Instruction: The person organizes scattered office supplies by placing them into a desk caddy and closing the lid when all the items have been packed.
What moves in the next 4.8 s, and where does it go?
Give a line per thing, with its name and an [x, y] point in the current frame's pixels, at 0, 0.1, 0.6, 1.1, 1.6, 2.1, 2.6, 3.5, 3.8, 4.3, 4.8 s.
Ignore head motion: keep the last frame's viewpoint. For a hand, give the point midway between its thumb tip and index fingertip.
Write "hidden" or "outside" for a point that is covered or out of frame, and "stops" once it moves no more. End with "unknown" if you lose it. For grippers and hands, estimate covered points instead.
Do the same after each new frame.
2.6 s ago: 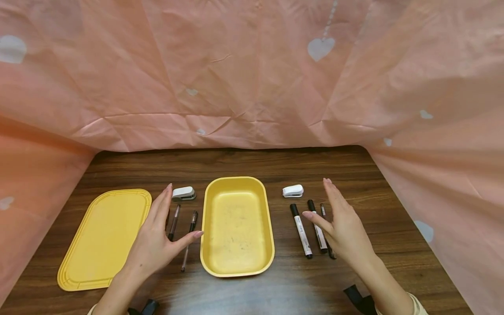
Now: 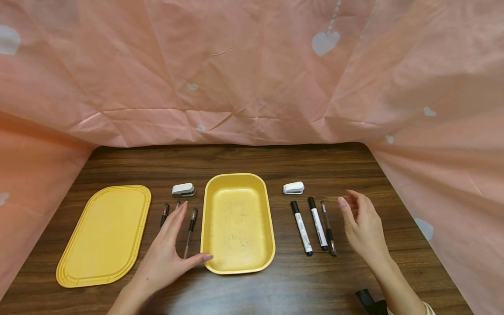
clear gel pen with black grip: [328, 228] [328, 228] [328, 228] [328, 228] [328, 228] [328, 228] [328, 227] [333, 228] [332, 221] [315, 205] [299, 197]
right hand: [349, 195] [349, 196] [349, 199] [346, 206] [339, 217] [335, 225] [334, 229] [340, 232] [337, 225] [320, 211] [302, 202]

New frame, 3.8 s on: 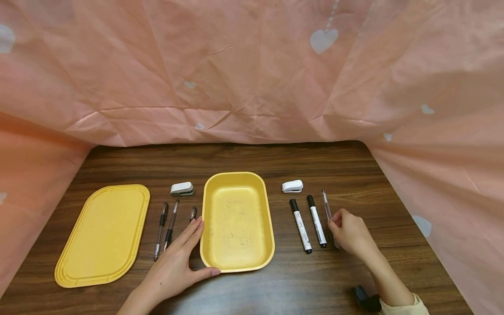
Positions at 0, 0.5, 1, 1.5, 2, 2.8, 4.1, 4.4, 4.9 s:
clear gel pen with black grip: [331, 219] [314, 203] [298, 195] [277, 187] [249, 189] [222, 208] [213, 233] stops
right hand: [336, 223] [319, 209] [302, 200] [281, 194] [254, 196] [226, 214] [219, 240] stops

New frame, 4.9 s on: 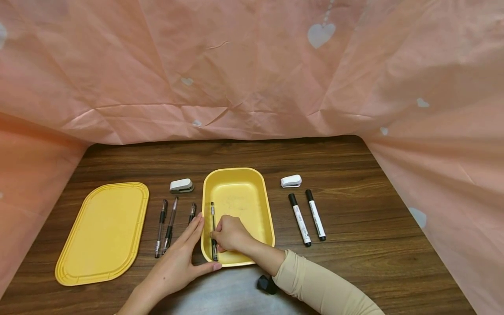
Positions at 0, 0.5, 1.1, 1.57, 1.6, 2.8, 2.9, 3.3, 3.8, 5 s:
right hand: [217, 236] [218, 233] [218, 232] [218, 232] [218, 232] [220, 206] [221, 204] [226, 190] [242, 180] [308, 140]

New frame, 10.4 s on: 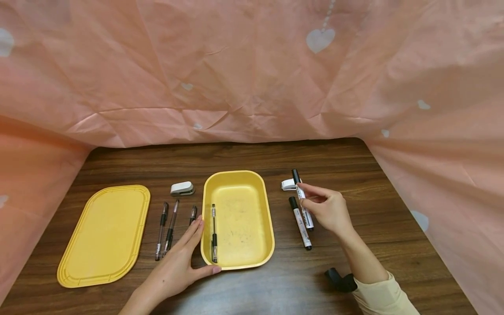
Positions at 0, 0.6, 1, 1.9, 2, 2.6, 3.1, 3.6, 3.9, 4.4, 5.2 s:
white marker with black cap: [303, 200] [275, 196] [252, 198] [230, 213] [229, 214] [224, 232] [223, 237] stops
right hand: [305, 193] [278, 189] [255, 191] [233, 204] [232, 206] [226, 222] [223, 229] [223, 228] [223, 228] [223, 225] [221, 217]

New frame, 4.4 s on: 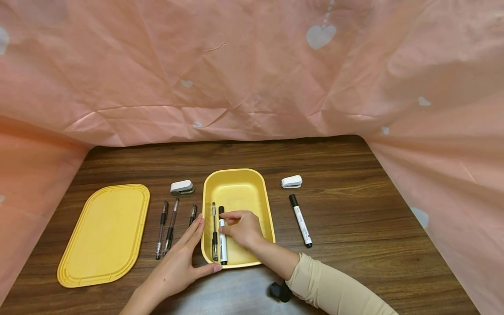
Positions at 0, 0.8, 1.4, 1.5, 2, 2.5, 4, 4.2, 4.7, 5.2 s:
right hand: [224, 224] [222, 216] [221, 207] [223, 206] [236, 189] [262, 168] [310, 186] [309, 192] [306, 201] [305, 205]

